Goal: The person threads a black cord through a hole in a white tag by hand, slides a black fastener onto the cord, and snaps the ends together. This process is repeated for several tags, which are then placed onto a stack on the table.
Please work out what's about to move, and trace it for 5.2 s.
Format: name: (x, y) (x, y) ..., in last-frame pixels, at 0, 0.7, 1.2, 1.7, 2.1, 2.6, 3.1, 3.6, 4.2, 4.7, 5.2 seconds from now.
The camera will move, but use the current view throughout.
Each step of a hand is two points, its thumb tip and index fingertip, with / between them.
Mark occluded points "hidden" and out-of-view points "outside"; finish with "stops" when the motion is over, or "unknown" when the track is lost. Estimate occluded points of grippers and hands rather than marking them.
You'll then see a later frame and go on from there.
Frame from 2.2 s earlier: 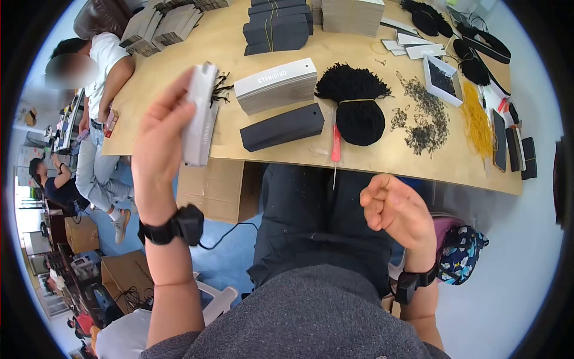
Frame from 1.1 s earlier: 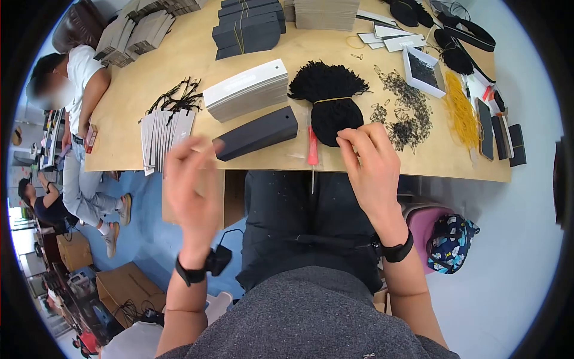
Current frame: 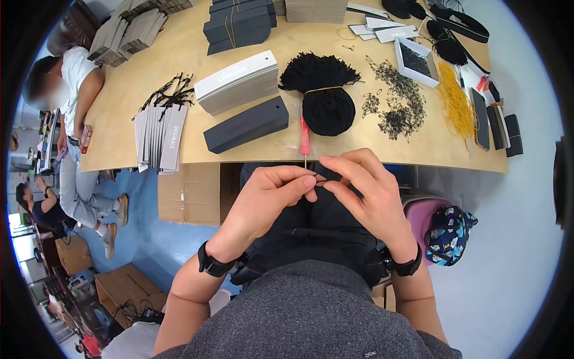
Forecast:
black cord loop: (318, 180) (309, 184) (309, 185) (311, 177) (313, 182) (315, 184) (310, 184) (315, 189) (310, 193) (311, 192) (308, 187)
small black safety pin: hidden (391, 137) (388, 140) (352, 173) (322, 183) (317, 184) hidden hidden hidden hidden hidden
left hand: (311, 179)/(320, 178) (305, 184)/(307, 182) (305, 184)/(308, 183) (306, 175)/(309, 176) (307, 180)/(312, 178) (308, 182)/(312, 182) (291, 187)/(303, 182) (305, 190)/(309, 183) (305, 191)/(308, 194) (306, 197)/(305, 195) (303, 186)/(304, 186)
right hand: (330, 185)/(329, 166) (395, 144)/(399, 140) (390, 147)/(395, 144) (350, 171)/(347, 175) (327, 176)/(323, 192) (327, 185)/(329, 171) (325, 184)/(330, 180) (319, 199)/(320, 190) (325, 196)/(317, 184) (320, 197)/(320, 190) (316, 196)/(319, 187)

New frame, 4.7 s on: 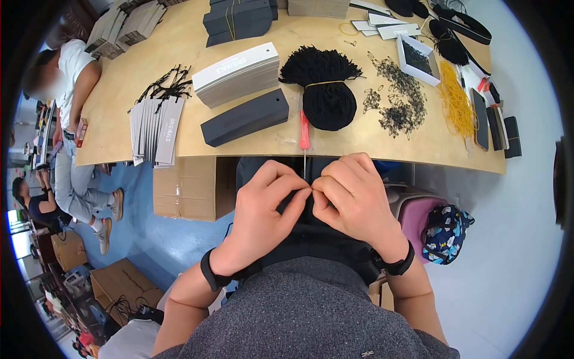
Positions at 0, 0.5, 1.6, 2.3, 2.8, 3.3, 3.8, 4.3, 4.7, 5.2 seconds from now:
white paper tag: (234, 65) (234, 65) (234, 65) (240, 60) (248, 108) (269, 145) (282, 183) (288, 177) (278, 201) (276, 203)
black cord loop: (311, 188) (307, 182) (300, 189) (310, 197) (306, 203) (309, 211) (309, 203) (311, 179) (299, 200) (300, 197)
left hand: (305, 192)/(305, 190) (302, 181)/(303, 181) (290, 182)/(296, 166) (249, 64)/(244, 49) (259, 116)/(253, 97) (271, 153)/(268, 124) (290, 194)/(289, 169) (296, 185)/(299, 169) (285, 206)/(294, 195) (280, 207)/(295, 195)
right hand: (320, 192)/(320, 186) (316, 191)/(320, 182) (318, 200)/(319, 140) (318, 198)/(318, 201) (313, 207)/(314, 207) (317, 214)/(317, 214) (316, 208)/(315, 208) (319, 182)/(321, 182) (313, 201)/(313, 181) (314, 187)/(308, 193)

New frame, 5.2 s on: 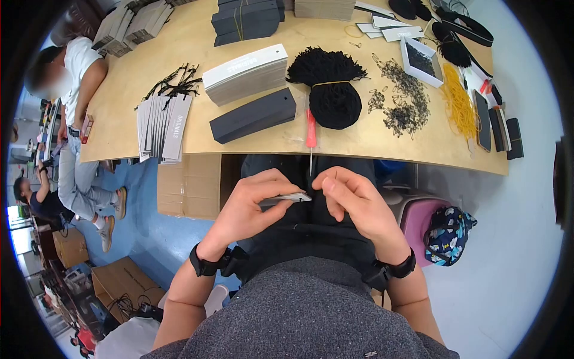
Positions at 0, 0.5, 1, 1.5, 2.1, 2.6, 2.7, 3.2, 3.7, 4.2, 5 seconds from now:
white paper tag: (283, 199) (284, 192) (284, 197) (286, 195) (216, 174) (176, 120) (183, 125) stops
black cord loop: (306, 195) (327, 200) (310, 205) (315, 197) (257, 126) (209, 69) stops
black cord loop: hidden hidden hidden hidden hidden hidden hidden (337, 126) (320, 151) (322, 187) (314, 177)
left hand: (286, 204)/(301, 192) (285, 200)/(296, 189) (289, 204)/(300, 192) (292, 203)/(304, 187) (208, 178)/(213, 133) (173, 120)/(175, 91) (171, 120)/(170, 92) (296, 175)/(306, 158) (313, 149)/(327, 151) (314, 184)/(321, 185) (311, 178)/(312, 176)
right hand: (321, 183)/(314, 190) (338, 183)/(328, 204) (313, 215)/(314, 223) (313, 204)/(316, 203) (353, 177)/(330, 173) (338, 184)/(331, 177) (346, 159)/(347, 152) (338, 135)/(345, 128) (308, 232)/(306, 225) (333, 190)/(326, 159) (405, 139)/(409, 134)

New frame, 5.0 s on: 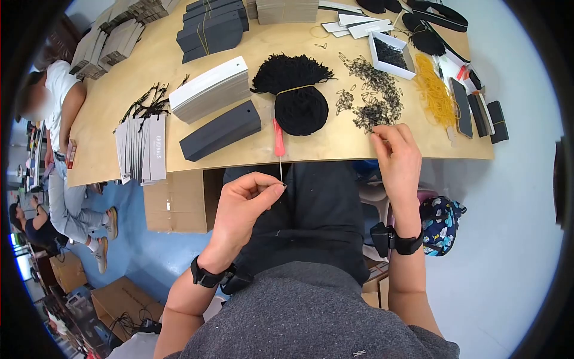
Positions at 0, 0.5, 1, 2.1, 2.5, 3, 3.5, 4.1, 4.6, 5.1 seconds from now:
black cord loop: (284, 186) (286, 183) (286, 184) (287, 184) (286, 185) (286, 183) (287, 188) (288, 187) (291, 194) (286, 199)
small black safety pin: (371, 133) (373, 129) (367, 130) (292, 186) (288, 189) (288, 183) hidden hidden hidden hidden
left hand: (281, 187)/(282, 185) (281, 184)/(283, 181) (282, 184)/(284, 180) (279, 188)/(282, 182) (280, 185)/(281, 184) (278, 185)/(280, 182) (278, 189)/(280, 183) (282, 194)/(282, 181) (285, 196)/(289, 190) (280, 197)/(286, 197)
right hand: (377, 136)/(380, 132) (378, 132)/(380, 132) (372, 135)/(375, 132) (301, 182)/(294, 193) (297, 180)/(291, 193) (293, 187)/(290, 186) (296, 193)/(299, 187) (293, 197)/(296, 190) (296, 203)/(301, 191) (296, 199)/(293, 187)

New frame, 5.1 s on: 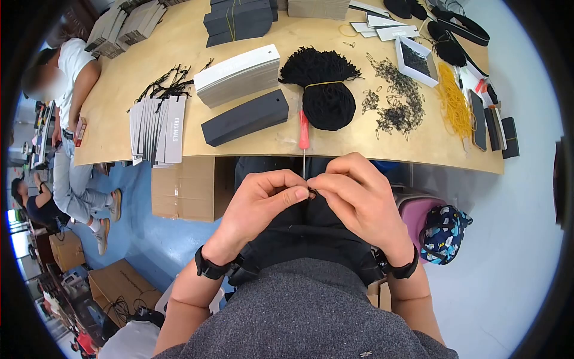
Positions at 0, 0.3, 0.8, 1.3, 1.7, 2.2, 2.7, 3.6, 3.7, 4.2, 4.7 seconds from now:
white paper tag: (236, 66) (236, 66) (236, 66) (236, 66) (236, 66) (236, 66) (236, 66) (241, 93) (246, 109) (259, 132) (281, 184)
black cord loop: (311, 193) (308, 193) (305, 181) (305, 182) (309, 181) (319, 182) (304, 184) (308, 197) (304, 198) (309, 204) (312, 194)
small black safety pin: hidden hidden hidden hidden hidden (343, 184) (297, 225) hidden hidden hidden hidden
left hand: (304, 190)/(309, 191) (302, 192)/(306, 196) (299, 185)/(299, 183) (297, 182)/(299, 183) (302, 186)/(306, 181) (293, 182)/(300, 174) (296, 179)/(301, 166) (243, 101)/(239, 78) (251, 117)/(247, 97) (251, 145)/(249, 118) (284, 196)/(287, 170)
right hand: (322, 193)/(321, 181) (320, 201)/(318, 188) (316, 188)/(320, 178) (314, 190)/(319, 181) (316, 185)/(323, 183) (337, 185)/(343, 178) (303, 196)/(296, 152) (315, 202)/(316, 202) (313, 204)/(314, 203) (318, 211)/(320, 209) (327, 203)/(326, 204)

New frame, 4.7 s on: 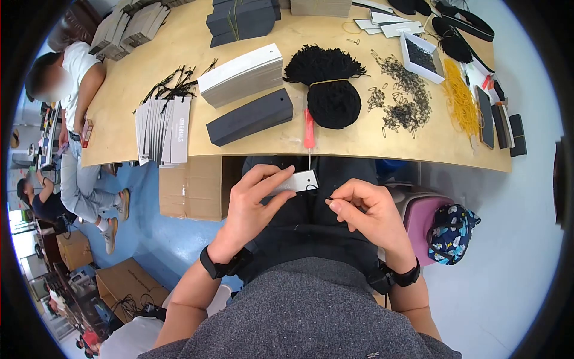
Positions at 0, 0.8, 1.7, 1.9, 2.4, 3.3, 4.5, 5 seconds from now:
white paper tag: (287, 183) (295, 177) (284, 202) (286, 206) (288, 200) (284, 202) (166, 123) (167, 131)
black cord loop: (317, 193) (314, 181) (307, 201) (308, 206) (312, 202) (343, 184) (189, 80) (189, 80)
left hand: (290, 195)/(292, 169) (293, 187)/(298, 173) (286, 209)/(299, 195) (287, 213)/(300, 199) (291, 210)/(301, 197) (285, 206)/(299, 180) (161, 127)/(157, 111) (293, 171)/(307, 161)
right hand: (333, 203)/(332, 204) (326, 185)/(325, 189) (325, 186)/(319, 178) (318, 190)/(313, 182) (320, 198)/(323, 203) (379, 173)/(386, 186) (347, 147)/(349, 138) (335, 149)/(339, 141)

